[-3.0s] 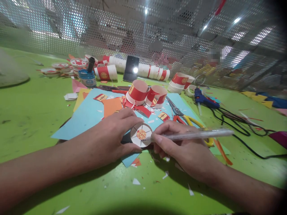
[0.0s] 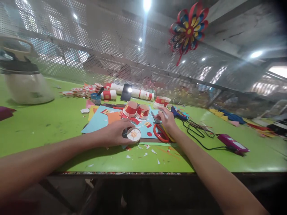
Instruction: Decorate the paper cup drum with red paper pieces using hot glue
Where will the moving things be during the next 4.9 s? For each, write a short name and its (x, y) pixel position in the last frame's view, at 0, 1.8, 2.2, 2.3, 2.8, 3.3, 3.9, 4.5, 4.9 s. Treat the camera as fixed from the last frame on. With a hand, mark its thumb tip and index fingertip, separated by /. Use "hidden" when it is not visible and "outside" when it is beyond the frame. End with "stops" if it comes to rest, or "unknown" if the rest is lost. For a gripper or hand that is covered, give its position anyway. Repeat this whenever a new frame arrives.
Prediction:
white pen: (155, 117) (159, 112) (157, 113) hidden hidden hidden hidden hidden hidden
round white paper cup drum: (134, 135) (126, 120) (129, 132) stops
red paper piece: (135, 121) (135, 121) (135, 121) (135, 121) (135, 121) (135, 121) (134, 121) (135, 110) (129, 106)
left hand: (136, 141)/(136, 132) (126, 127)/(131, 111) (130, 137)/(134, 121) (130, 137)/(134, 123) (128, 122)/(126, 124) (125, 123)/(127, 126) (127, 128)/(127, 127) (139, 116)/(137, 122) (130, 109)/(129, 114)
right hand: (157, 111)/(156, 109) (159, 111)/(160, 109) (161, 112)/(163, 110) unknown

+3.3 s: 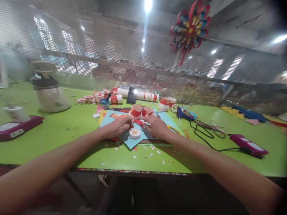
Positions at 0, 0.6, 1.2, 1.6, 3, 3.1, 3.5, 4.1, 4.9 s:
scissors with red and yellow handles: (172, 128) (172, 128) (172, 128) (172, 128) (172, 128) (172, 128) (165, 125) (165, 125) (175, 119)
red paper piece: (138, 122) (139, 122) (140, 112) (134, 108) (141, 115) (141, 113) (138, 112) (139, 115) (137, 107)
left hand: (131, 125)/(133, 127) (133, 129)/(133, 128) (143, 118)/(141, 123) (135, 112)/(134, 116) (138, 120)/(141, 122) (137, 119)/(140, 121) (136, 117)/(136, 120) (138, 118)/(137, 121) (137, 110)/(136, 113)
right hand: (143, 123)/(140, 119) (143, 122)/(138, 119) (143, 120)/(143, 115) (153, 112)/(152, 113) (161, 114)/(161, 112) (162, 116)/(162, 114) (168, 129)/(170, 129) (165, 131)/(165, 127) (170, 121)/(169, 121)

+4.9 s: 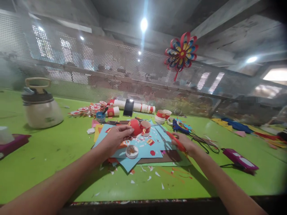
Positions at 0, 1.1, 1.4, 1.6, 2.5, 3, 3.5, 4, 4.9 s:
scissors with red and yellow handles: (173, 138) hidden hidden hidden (170, 139) (153, 137) (156, 138) (158, 134) (157, 138)
red paper piece: (135, 127) (132, 121) (133, 122) (133, 123) (139, 136) (142, 156) (143, 141) (141, 135) (135, 131)
left hand: (135, 130)/(135, 132) (133, 123)/(130, 127) (134, 124)/(131, 128) (134, 124)/(131, 128) (141, 137)/(135, 139) (145, 152)/(142, 154) (145, 141)/(144, 142) (142, 135)/(143, 139) (135, 129)/(135, 134)

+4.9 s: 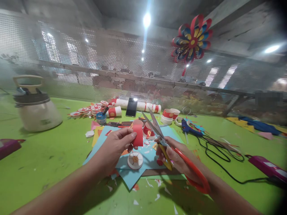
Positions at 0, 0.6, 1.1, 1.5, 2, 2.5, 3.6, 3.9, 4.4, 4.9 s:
scissors with red and yellow handles: (165, 143) (166, 146) (168, 148) (170, 143) (168, 144) (174, 155) (171, 156) (168, 157) (164, 161) (163, 161)
red paper piece: (138, 136) (138, 137) (136, 133) (156, 164) (149, 152) (141, 138) (145, 140) (136, 131) stops
left hand: (138, 134)/(137, 140) (140, 134)/(138, 139) (139, 133)/(135, 136) (152, 162)/(151, 171) (148, 151)/(147, 159) (142, 137)/(142, 139) (145, 141)/(145, 146) (137, 130)/(135, 135) (137, 129)/(131, 137) (138, 131)/(131, 139)
right hand: (166, 148)/(158, 148) (167, 153)/(163, 157) (167, 155)/(162, 154) (170, 148)/(164, 142) (167, 150)/(161, 146) (171, 169)/(164, 155) (172, 168)/(166, 163) (169, 171)/(163, 164) (164, 181)/(156, 166) (160, 181)/(154, 164)

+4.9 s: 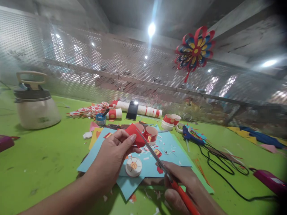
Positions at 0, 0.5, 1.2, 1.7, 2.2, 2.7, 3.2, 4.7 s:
red paper piece: (135, 136) (137, 136) (135, 136) (136, 136) (136, 136) (135, 136) (135, 136) (138, 145)
left hand: (139, 136)/(132, 143) (140, 135)/(132, 143) (139, 135)/(132, 143) (139, 136)/(133, 144) (139, 136)/(132, 143) (139, 136)/(132, 144) (139, 136)/(132, 144) (142, 143)/(138, 148)

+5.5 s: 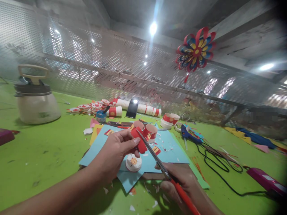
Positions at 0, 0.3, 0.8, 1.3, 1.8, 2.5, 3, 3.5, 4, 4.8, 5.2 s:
scissors with red and yellow handles: (165, 171) (164, 170) (165, 171) (171, 152) (177, 142) (174, 141) (173, 143) (174, 144) (173, 144) (174, 141) (165, 147)
red paper piece: (139, 141) (140, 142) (140, 143) (133, 135) hidden hidden (108, 141) stops
left hand: (145, 141)/(140, 146) (145, 141)/(141, 147) (145, 141)/(141, 147) (135, 133)/(131, 135) (127, 138)/(130, 134) (119, 140)/(117, 134) (136, 155)/(131, 153) unknown
right hand: (159, 182)/(154, 177) (160, 182)/(154, 175) (159, 181)/(156, 180) (166, 160)/(163, 156) (172, 143)/(174, 140) (169, 142)/(172, 141) (168, 142)/(171, 141) (167, 142)/(170, 141) (167, 143)/(169, 141) (168, 150)/(166, 150) (161, 160)/(154, 151)

